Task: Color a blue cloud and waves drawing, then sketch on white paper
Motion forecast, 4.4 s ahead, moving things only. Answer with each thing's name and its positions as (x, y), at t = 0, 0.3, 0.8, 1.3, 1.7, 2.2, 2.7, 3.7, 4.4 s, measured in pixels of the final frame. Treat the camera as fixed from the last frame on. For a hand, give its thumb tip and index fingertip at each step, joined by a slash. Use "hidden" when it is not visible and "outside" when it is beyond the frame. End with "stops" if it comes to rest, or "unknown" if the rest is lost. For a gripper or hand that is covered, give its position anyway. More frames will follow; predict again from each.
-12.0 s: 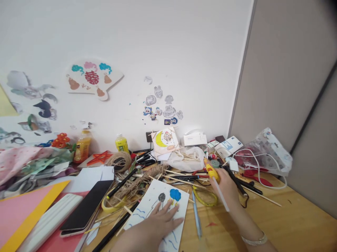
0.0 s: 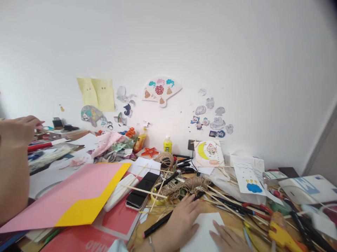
blank white paper sheet: (204, 235) (206, 249) outside (209, 238) (193, 199) (194, 200) (195, 200) (202, 207) (202, 208)
left hand: (200, 233)/(203, 213) outside/(210, 226) (203, 233)/(208, 223) outside/(222, 240) (190, 193)/(199, 200) (190, 193)/(202, 202) (189, 194)/(201, 202) (194, 200)/(207, 215) (196, 201)/(205, 213)
right hand: (220, 251)/(209, 233) outside/(209, 230) (232, 223)/(222, 216) (241, 214)/(234, 210) (217, 247)/(207, 226) (217, 244)/(209, 234) (215, 227)/(211, 231) (215, 230)/(209, 233) (214, 229)/(205, 229)

